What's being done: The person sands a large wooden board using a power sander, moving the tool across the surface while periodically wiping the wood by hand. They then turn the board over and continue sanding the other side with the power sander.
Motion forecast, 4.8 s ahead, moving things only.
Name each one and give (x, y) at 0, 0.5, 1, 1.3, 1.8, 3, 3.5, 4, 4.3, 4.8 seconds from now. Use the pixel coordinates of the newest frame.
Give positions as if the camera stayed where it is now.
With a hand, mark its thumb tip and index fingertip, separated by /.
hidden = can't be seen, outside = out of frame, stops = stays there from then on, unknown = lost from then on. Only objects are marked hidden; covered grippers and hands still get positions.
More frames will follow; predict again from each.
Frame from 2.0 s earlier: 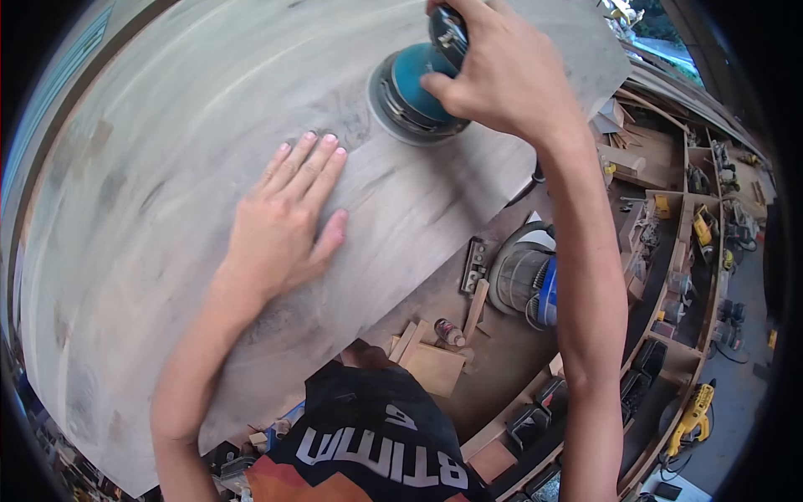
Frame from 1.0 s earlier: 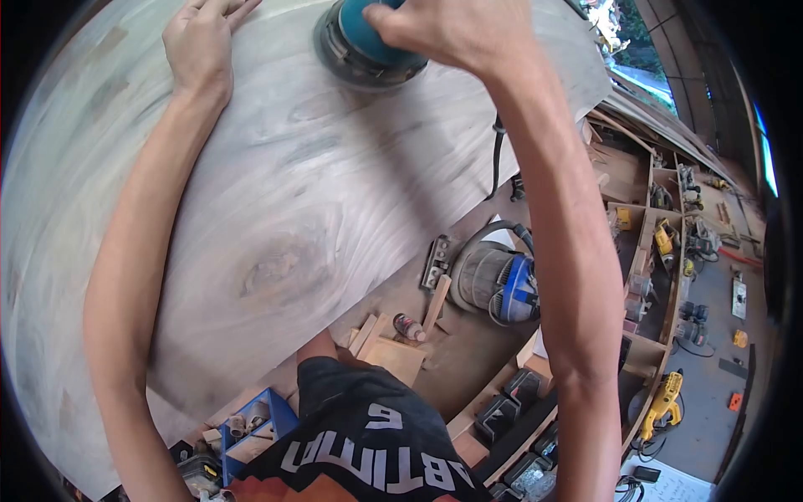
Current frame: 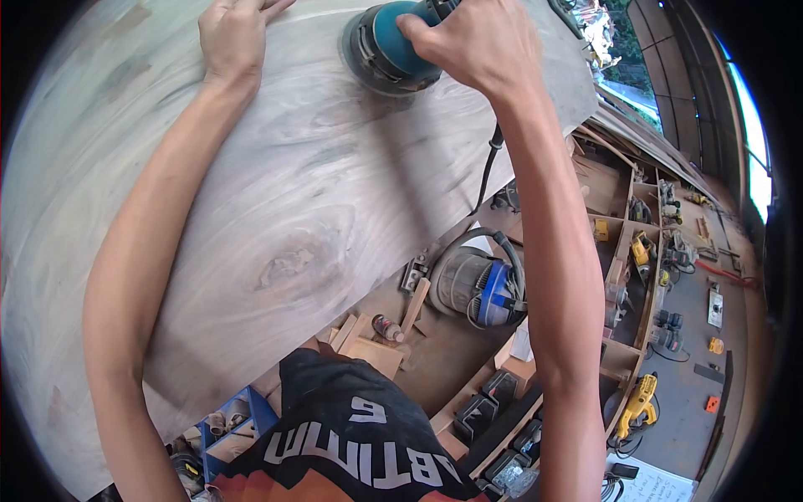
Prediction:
teal orbital power sander: (395, 43) (448, 144) (426, 116) (421, 120) (417, 130) (418, 129) (422, 122) (420, 108) (422, 111) (398, 112)
left hand: outside outside (279, 1)/outside outside (284, 2)/outside (282, 3)/outside outside outside stops
right hand: (425, 15)/outside (464, 134)/(486, 95) (451, 110)/(462, 69) (446, 110)/(456, 66) (442, 112)/(451, 72) (444, 115)/(453, 72) (445, 104)/(454, 62) (443, 90)/(453, 52) (442, 87)/(451, 50) (423, 87)/(436, 46)

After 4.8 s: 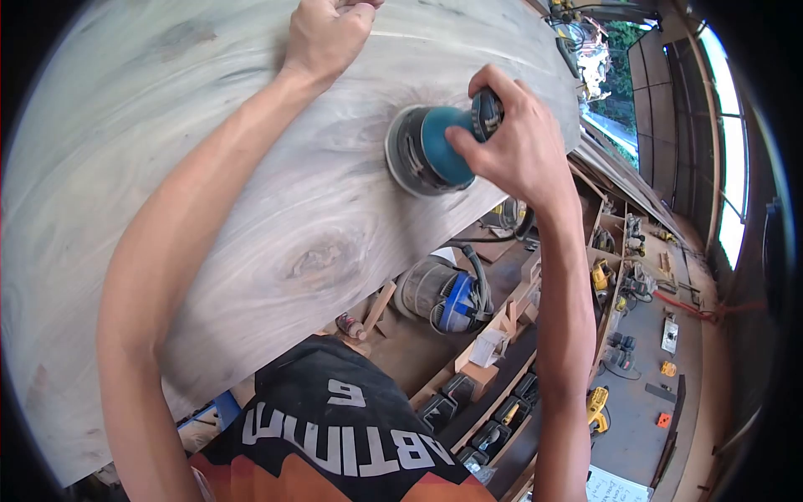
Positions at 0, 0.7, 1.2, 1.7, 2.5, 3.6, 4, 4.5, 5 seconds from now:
teal orbital power sander: (438, 146) (447, 159) (448, 154) (445, 145) (440, 141) (514, 128) (499, 124) (456, 69) (434, 61)
left hand: (363, 8)/outside (359, 6)/outside (359, 7)/outside (367, 4)/outside (364, 5)/outside (439, 279)/(456, 221) (400, 188)/(418, 133) (265, 5)/(261, 53) outside/(269, 35)
right hand: (464, 132)/(480, 99) (469, 143)/(482, 109) (467, 137)/(482, 103) (470, 126)/(477, 91) (464, 121)/(473, 89) (534, 118)/(546, 98) (513, 121)/(526, 88) (487, 57)/(500, 31) (473, 47)/(489, 22)

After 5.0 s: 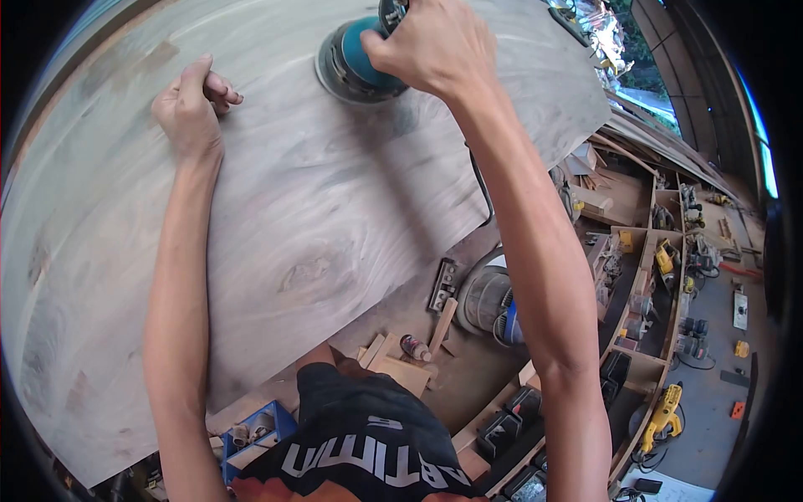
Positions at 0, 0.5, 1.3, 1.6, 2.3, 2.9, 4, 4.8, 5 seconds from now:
teal orbital power sander: (363, 56) (368, 72) (399, 74) (422, 79) (397, 72) (504, 94) (484, 73) hidden hidden
left hand: (204, 58)/(216, 88) (208, 56)/(220, 82) (207, 52)/(216, 76) (218, 53)/(225, 78) (234, 56)/(235, 46) (454, 244)/(450, 203) unknown
right hand: (389, 28)/outside (391, 37)/(400, 5) (423, 39)/(433, 13) (444, 51)/(459, 28) (416, 33)/(417, 5) (520, 70)/(533, 55) (490, 49)/(495, 29) unknown

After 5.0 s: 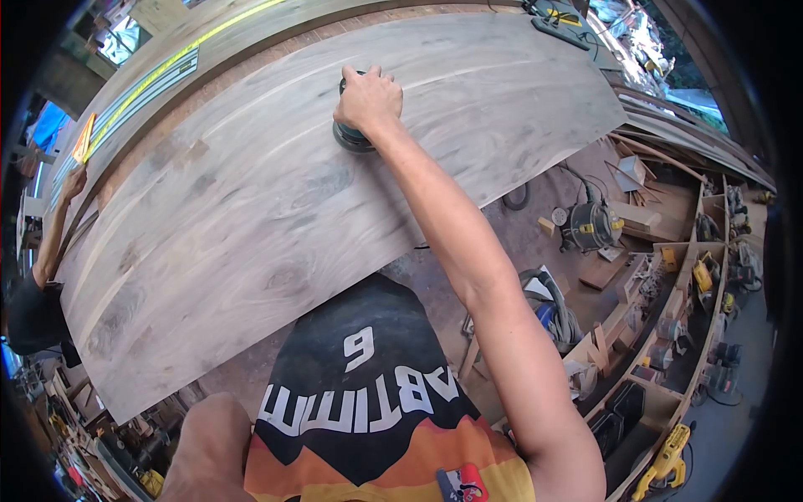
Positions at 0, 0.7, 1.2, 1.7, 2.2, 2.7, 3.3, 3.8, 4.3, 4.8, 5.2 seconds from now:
teal orbital power sander: hidden (410, 143) (422, 135) (418, 123) (341, 137) (316, 140) (307, 151) (253, 210) (463, 156) (466, 120) (385, 174)

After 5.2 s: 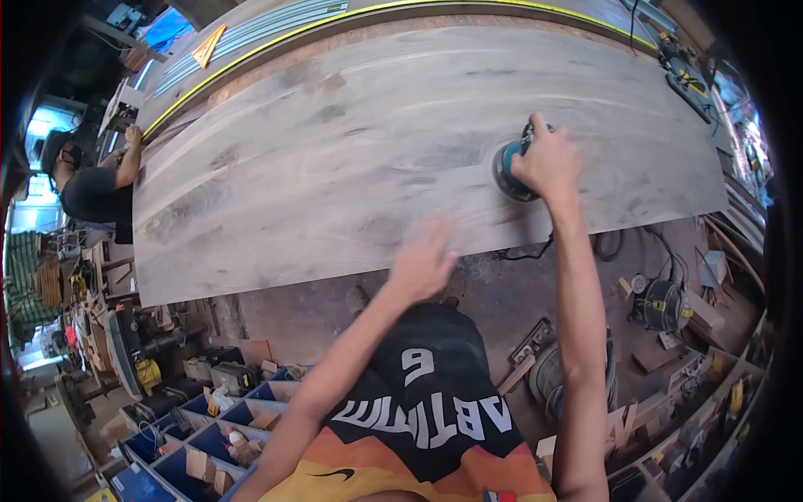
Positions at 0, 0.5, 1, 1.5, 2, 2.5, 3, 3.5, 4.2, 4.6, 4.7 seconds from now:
teal orbital power sander: (518, 164) (370, 190) (338, 195) (368, 218) (379, 210) (368, 230) (364, 223) (378, 224) (344, 212) (360, 203) (384, 201)
left hand: (452, 255)/(444, 216) (265, 205)/(247, 181) (265, 200)/(249, 178) (259, 167)/(245, 148) (263, 143)/(249, 125) (265, 140)/(252, 122) (268, 141)/(254, 122) (264, 146)/(249, 130) (265, 146)/(250, 128) (257, 149)/(245, 129) (255, 151)/(244, 131)
right hand: (525, 155)/(534, 124) (376, 188)/(381, 156) (343, 185)/(345, 155) (373, 210)/(381, 180) (387, 204)/(397, 176) (376, 225)/(385, 196) (366, 222)/(373, 190) (381, 218)/(392, 187) (347, 199)/(354, 171) (367, 195)/(373, 163) (388, 187)/(398, 155)

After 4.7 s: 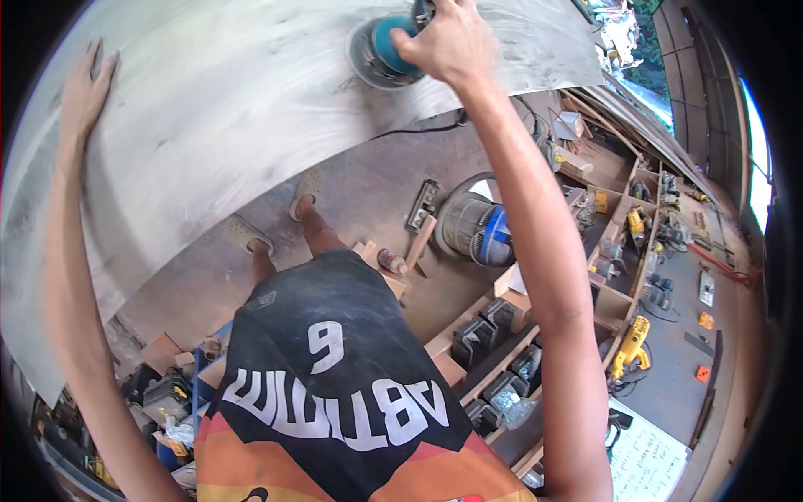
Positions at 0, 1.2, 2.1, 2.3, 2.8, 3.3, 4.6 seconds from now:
teal orbital power sander: (390, 48) (399, 127) (408, 107) (405, 95) (408, 101) (399, 95) (407, 97)
left hand: (112, 56)/(95, 38) (406, 158)/(396, 130) (409, 131)/(406, 106) (406, 124)/(401, 101) (412, 130)/(408, 98) (403, 122)/(397, 93) (403, 130)/(404, 93)
right hand: (405, 30)/outside (399, 172)/(399, 123) (407, 147)/(407, 99) (402, 129)/(404, 85) (408, 130)/(415, 87) (399, 123)/(404, 80) (403, 123)/(411, 82)

